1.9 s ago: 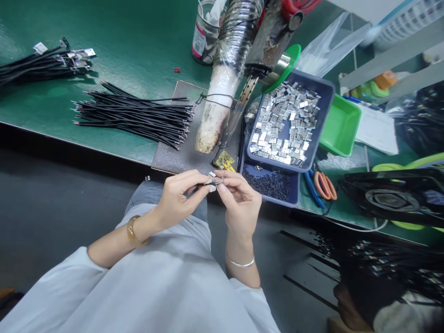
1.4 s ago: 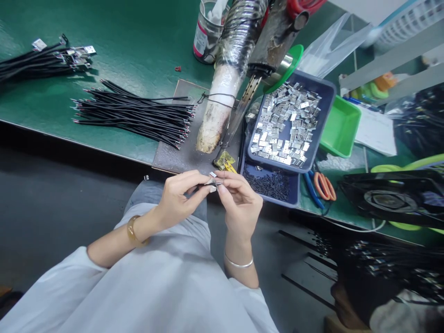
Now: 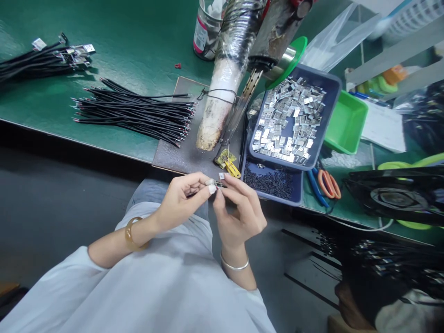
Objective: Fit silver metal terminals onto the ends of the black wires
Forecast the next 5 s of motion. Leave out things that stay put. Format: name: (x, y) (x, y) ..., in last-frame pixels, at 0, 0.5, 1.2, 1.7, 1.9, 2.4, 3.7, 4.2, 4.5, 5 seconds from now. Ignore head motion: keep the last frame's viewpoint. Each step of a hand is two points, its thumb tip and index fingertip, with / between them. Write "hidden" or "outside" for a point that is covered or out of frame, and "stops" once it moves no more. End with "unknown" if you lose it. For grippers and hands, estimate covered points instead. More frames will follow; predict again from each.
black wire: (194, 191) (194, 191) (192, 187) (192, 173) (195, 166) stops
silver metal terminal: (221, 177) (220, 184) (218, 183) (221, 167) (222, 162) (223, 159) (217, 164) stops
thin silver solder wire: (222, 187) (231, 191) (222, 193) (218, 179) (220, 174) (219, 172) stops
left hand: (221, 187)/(214, 195) (220, 195)/(213, 198) (218, 187)/(209, 190) (214, 170)/(213, 176) (215, 165)/(210, 172) (214, 162)/(211, 169) (211, 168)/(214, 172) stops
right hand: (221, 189)/(219, 188) (232, 192)/(229, 196) (220, 196)/(224, 198) (216, 181)/(214, 187) (217, 176)/(214, 185) (218, 174)/(216, 182) (217, 175)/(218, 179) (217, 173)/(217, 177) stops

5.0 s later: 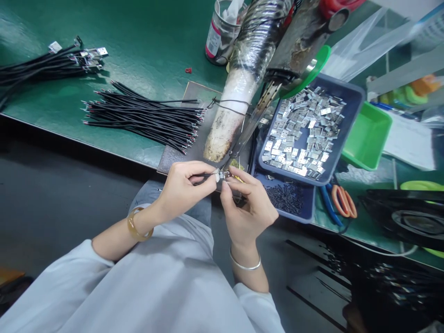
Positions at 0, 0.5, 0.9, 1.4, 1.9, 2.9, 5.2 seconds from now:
black wire: (199, 177) (199, 176) (196, 174) (198, 175) (198, 175) (190, 197) hidden
silver metal terminal: (225, 175) (225, 176) (225, 171) (224, 173) (226, 172) (219, 194) hidden
thin silver solder wire: (225, 180) (224, 182) (225, 178) (223, 177) (226, 179) (223, 197) hidden
left hand: (216, 176)/(223, 182) (222, 179)/(223, 184) (227, 175)/(219, 184) (217, 174)/(220, 182) (216, 174)/(222, 180) (213, 198)/(213, 207) unknown
right hand: (223, 182)/(224, 187) (221, 184)/(221, 187) (225, 180)/(223, 179) (223, 181)/(220, 177) (224, 181)/(222, 184) (226, 194)/(221, 199) (269, 181)/(266, 187)

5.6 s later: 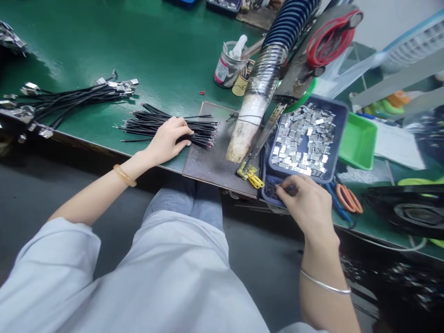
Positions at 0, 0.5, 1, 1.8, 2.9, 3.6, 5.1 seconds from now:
black wire: hidden (181, 122) (185, 122) (218, 189) (224, 187) (222, 175) (223, 174)
silver metal terminal: hidden hidden hidden (249, 184) (249, 181) (249, 169) (249, 172)
thin silver solder wire: hidden (306, 185) (308, 192) (255, 187) (258, 185) (248, 178) (247, 176)
left hand: (188, 141)/(193, 139) (192, 132)/(192, 125) (191, 124)/(196, 129) (241, 188)/(240, 191) (247, 189)/(240, 193) (241, 173)/(236, 181) (240, 172)/(246, 178)
right hand: (277, 183)/(283, 190) (302, 185)/(306, 195) (315, 185)/(323, 190) (253, 190)/(251, 187) (256, 190)/(256, 190) (247, 180)/(244, 185) (247, 178)/(249, 182)

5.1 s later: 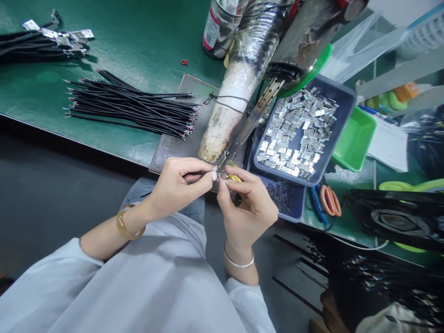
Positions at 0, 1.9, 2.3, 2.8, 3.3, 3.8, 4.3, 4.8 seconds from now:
black wire: (193, 175) (178, 200) (162, 207) (119, 189) (185, 183) (192, 176) stops
silver metal terminal: (223, 174) (213, 211) (197, 213) (163, 192) (216, 182) (220, 175) stops
small yellow tool: (234, 177) (234, 177) (234, 170) (222, 177) (229, 174) stops
thin silver solder wire: (221, 179) (263, 169) (244, 164) (241, 166) (241, 179) (221, 179) stops
left hand: (212, 174)/(220, 181) (203, 207)/(206, 218) (186, 210)/(191, 220) (151, 190)/(154, 191) (209, 184)/(210, 192) (212, 175)/(217, 182) (212, 174)/(215, 184) (209, 173)/(213, 183)
right hand: (220, 182)/(220, 188) (250, 193)/(248, 189) (226, 179)/(236, 199) (219, 188)/(231, 209) (245, 196)/(250, 193) (220, 186)/(222, 194) stops

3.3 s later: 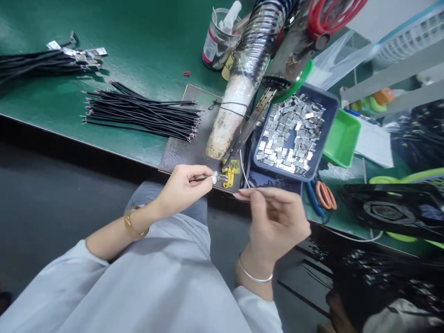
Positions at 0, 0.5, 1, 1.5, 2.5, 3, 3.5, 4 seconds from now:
thin silver solder wire: (245, 174) (227, 175) stops
left hand: (216, 180)/(217, 188) (219, 172)/(223, 178) (218, 171)/(221, 180) (216, 169)/(220, 179) (214, 174)/(215, 179) (214, 172)/(220, 180) stops
right hand: (249, 189)/(254, 186) (226, 181)/(228, 189) stops

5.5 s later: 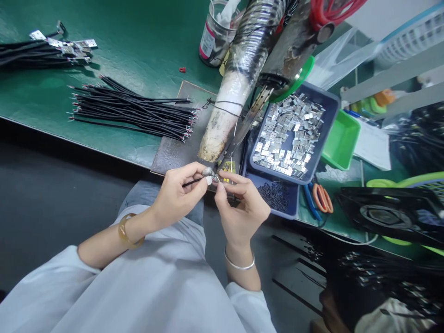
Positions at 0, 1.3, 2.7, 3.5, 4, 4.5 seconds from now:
black wire: (187, 184) (185, 197) (191, 197) (186, 196) (186, 188) (187, 184)
silver metal terminal: (215, 174) (216, 205) (226, 187) (221, 196) (217, 184) (218, 177)
thin silver solder wire: (219, 179) (290, 197) (229, 191) (226, 196) (221, 183) (221, 178)
left hand: (210, 180)/(212, 183) (211, 202)/(207, 206) (214, 193)/(210, 208) (218, 199)/(216, 208) (208, 182)/(213, 190) (208, 175)/(213, 183)
right hand: (219, 184)/(218, 191) (306, 217)/(268, 210) (229, 191)/(220, 199) (227, 197)/(226, 189) (220, 189)/(219, 191) (220, 183)/(221, 187)

